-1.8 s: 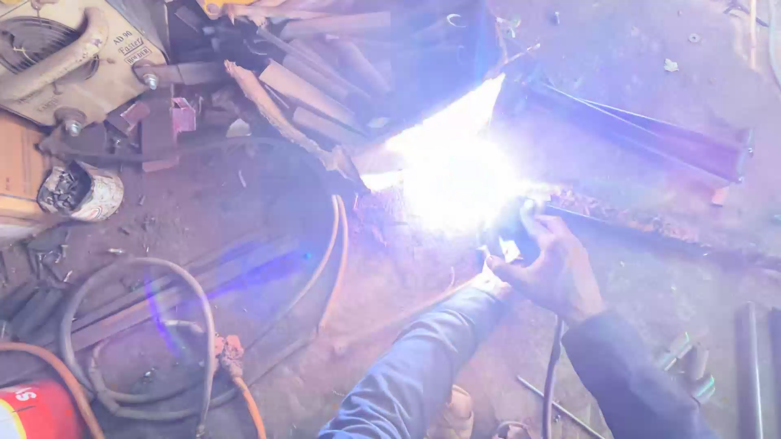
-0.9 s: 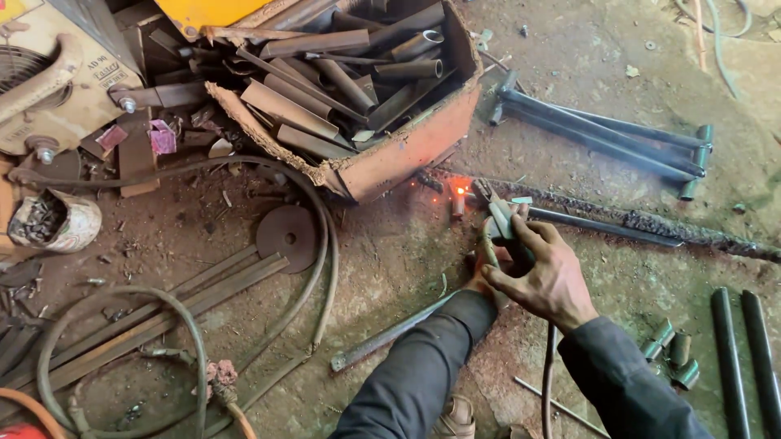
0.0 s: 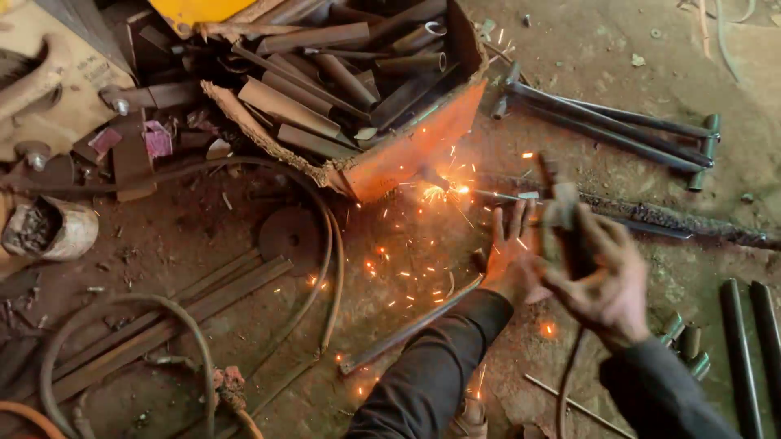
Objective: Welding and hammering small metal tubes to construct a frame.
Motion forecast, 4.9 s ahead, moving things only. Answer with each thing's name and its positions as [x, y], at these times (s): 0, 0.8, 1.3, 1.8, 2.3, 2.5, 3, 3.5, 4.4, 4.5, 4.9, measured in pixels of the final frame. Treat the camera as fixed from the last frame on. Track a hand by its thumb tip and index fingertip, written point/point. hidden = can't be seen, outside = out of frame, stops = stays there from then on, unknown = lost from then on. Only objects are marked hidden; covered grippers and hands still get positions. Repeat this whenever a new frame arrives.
welding electrode holder: [564, 222] outside outside outside outside outside outside outside outside outside outside
short steel tube piece: hidden hidden hidden hidden [721, 265] [711, 278] [697, 254] [693, 255] [687, 253] [694, 255] [695, 253]
left hand: [561, 277]/[556, 218] [656, 328]/[656, 315] [696, 374]/[704, 362] [728, 357]/[736, 356] [739, 283]/[729, 279] [731, 285]/[713, 284] [691, 270]/[689, 262] [682, 268]/[679, 258] [684, 269]/[679, 263] stops
right hand: [543, 267]/[583, 208] outside outside outside outside outside outside outside outside outside outside

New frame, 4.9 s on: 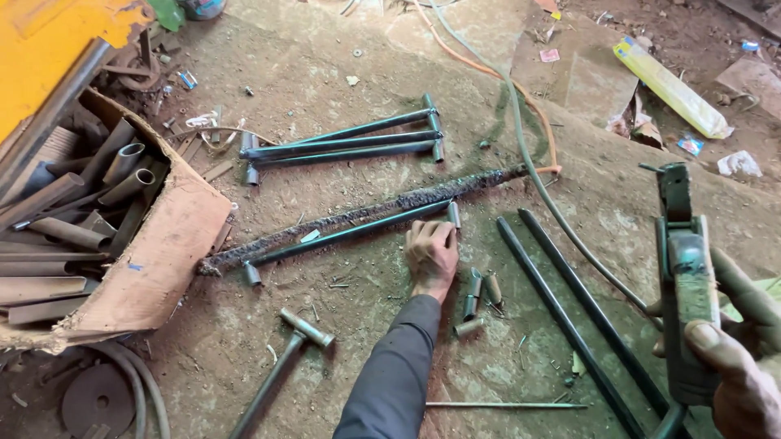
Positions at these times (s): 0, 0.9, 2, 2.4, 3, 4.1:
welding electrode holder: [687, 290] [649, 287] [563, 266] [502, 241] [478, 238] [482, 236]
right hand: [697, 325]/[711, 253] [661, 324]/[675, 255] [565, 304]/[590, 246] [492, 281]/[518, 226] [465, 275]/[492, 223] [471, 275]/[495, 224]

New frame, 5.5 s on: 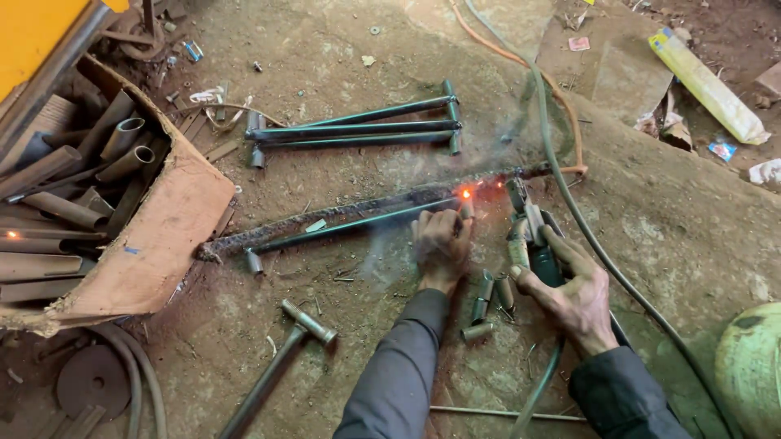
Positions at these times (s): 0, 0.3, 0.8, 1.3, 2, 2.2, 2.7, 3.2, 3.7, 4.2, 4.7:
welding electrode holder: [530, 237] [527, 237] [512, 242] [513, 252] [513, 246] [514, 247] [519, 258] [565, 276] [675, 295] [657, 267] [580, 219]
long dark metal tube with short end piece: [356, 224] [356, 224] [368, 222] [369, 224] [366, 227] [367, 226] [368, 227] [368, 224] [372, 214] stops
short steel tube piece: [466, 206] [485, 208] stops
short brownish tube piece: [477, 332] [477, 332] [477, 332] [477, 332] [477, 332] [477, 332] [477, 332] [477, 332] [510, 342] [579, 388] [579, 388]
thin grey welding rod: [506, 415] [506, 415] [506, 415] [506, 415] [506, 415] [506, 415] [506, 415] [506, 415] [506, 415] [500, 336] [495, 271]
left hand: [470, 222]/[460, 226] [430, 215]/[424, 215] [380, 225]/[373, 216] [379, 226]/[374, 219] [379, 226]/[373, 216] [378, 225]/[373, 216] [382, 223]/[373, 214] [381, 221]/[374, 209] [505, 400]/[498, 388] [489, 343]/[484, 331] [484, 195]/[513, 205]
right hand: [519, 276]/[551, 226] [520, 274]/[549, 227] [498, 278]/[528, 230] [489, 283]/[515, 222] [497, 283]/[528, 231] [497, 283]/[530, 234] [494, 279]/[517, 227] [581, 298]/[577, 253] [724, 311]/[661, 263] [648, 279]/[638, 267] [577, 256]/[599, 201]

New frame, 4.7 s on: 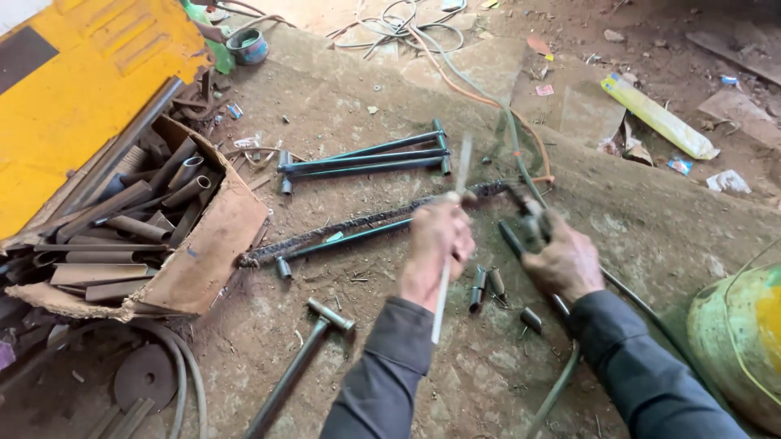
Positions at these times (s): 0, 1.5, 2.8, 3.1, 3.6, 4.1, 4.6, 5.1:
welding electrode holder: [532, 226] [556, 282] [530, 354] stops
long dark metal tube with short end piece: [370, 233] [370, 233] [316, 150] [241, 219] [252, 239] [327, 235] [354, 217] [355, 218]
short steel tube piece: [456, 217] [456, 217] hidden [373, 156] [366, 170] [425, 189] [443, 162] [446, 174]
T-shaped metal hammer: [295, 366] [295, 366] [295, 366] [285, 378] [356, 346] [544, 294] [534, 274] [535, 263]
thin grey welding rod: [450, 240] [463, 259] [424, 382] stops
left hand: [451, 203]/[472, 209] [434, 229]/[428, 229] [328, 164]/[319, 146] [271, 222]/[252, 226] [281, 248]/[251, 252] [354, 237]/[327, 241] [374, 224]/[350, 234] [373, 226]/[345, 236]
right hand: [533, 254]/[547, 213] [557, 317]/[556, 279] [337, 403]/[318, 371] [281, 381]/[286, 369] [337, 345]/[348, 318] [520, 260]/[510, 276] [523, 220]/[509, 236] [532, 208]/[515, 226]

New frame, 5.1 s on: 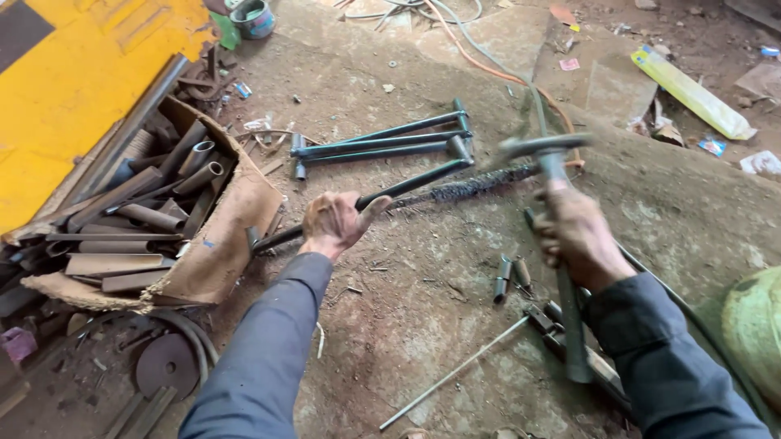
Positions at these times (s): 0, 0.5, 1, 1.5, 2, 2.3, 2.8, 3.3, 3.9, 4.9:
long dark metal tube with short end piece: [364, 202] [365, 212] [367, 266] [365, 267] [363, 270] [369, 212] [358, 222] [366, 250] [365, 246] [356, 245]
short steel tube piece: [460, 150] [463, 167] hidden hidden hidden hidden [464, 204] [460, 229] [470, 217] [472, 235]
T-shaped metal hammer: [561, 244] [550, 273] [544, 266] [491, 248] [483, 252] [514, 281] [573, 269] [574, 283] [580, 294] [562, 297]
left hand: [382, 209]/[353, 220] [385, 220]/[355, 231] [400, 250]/[370, 274] [400, 252]/[371, 272] [397, 254]/[384, 263] [377, 201]/[378, 218] [328, 218]/[344, 234] [367, 259]/[355, 251] [383, 249]/[361, 254] [371, 252]/[342, 260]
right hand: [556, 185]/[536, 204] [545, 219]/[527, 236] [523, 234]/[523, 229] [480, 241]/[488, 233] [475, 251]/[483, 246] [498, 244]/[500, 245] [579, 224]/[571, 225] [569, 239]/[561, 236] [579, 240]/[563, 245] [578, 239]/[549, 267]

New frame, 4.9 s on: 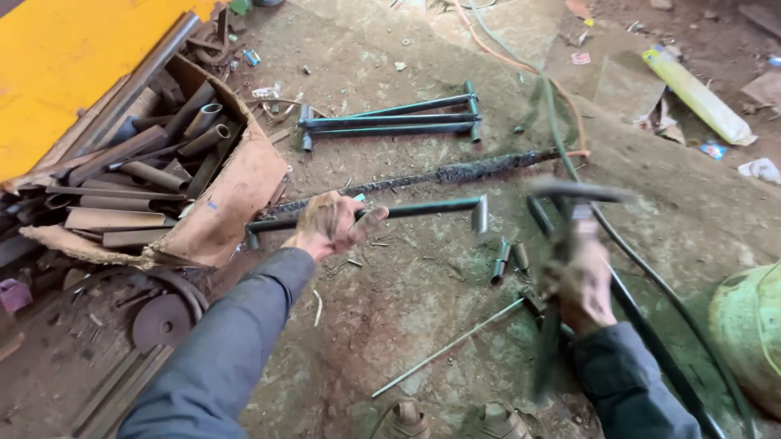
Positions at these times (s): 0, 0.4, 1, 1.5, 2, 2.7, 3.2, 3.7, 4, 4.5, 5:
long dark metal tube with short end piece: [366, 213] [362, 208] [364, 244] [365, 246] [365, 244] [373, 175] [395, 180] [383, 158] [375, 160] [384, 158] [348, 151]
short steel tube piece: [481, 215] [475, 210] [456, 208] hidden hidden hidden hidden hidden hidden hidden hidden
T-shaped metal hammer: [564, 278] [564, 265] [547, 277] [483, 225] [485, 243] [470, 254] [470, 255] [470, 256] [469, 253] [469, 251] [430, 258]
left hand: [381, 222]/[350, 229] [380, 219]/[344, 223] [384, 240]/[369, 241] [384, 243]/[367, 244] [383, 242]/[367, 244] [379, 183]/[377, 193] [391, 165]/[406, 182] [371, 142]/[390, 163] [368, 145]/[387, 162] [375, 140]/[393, 160] [370, 165]/[362, 160]
right hand: [586, 225]/[554, 250] [552, 229]/[535, 254] [539, 227]/[529, 241] [482, 218]/[492, 221] [477, 245]/[485, 248] [466, 266]/[481, 264] [468, 265]/[483, 264] [477, 267]/[487, 267] [468, 264]/[485, 263] [466, 262]/[482, 261] [416, 264]/[423, 235]

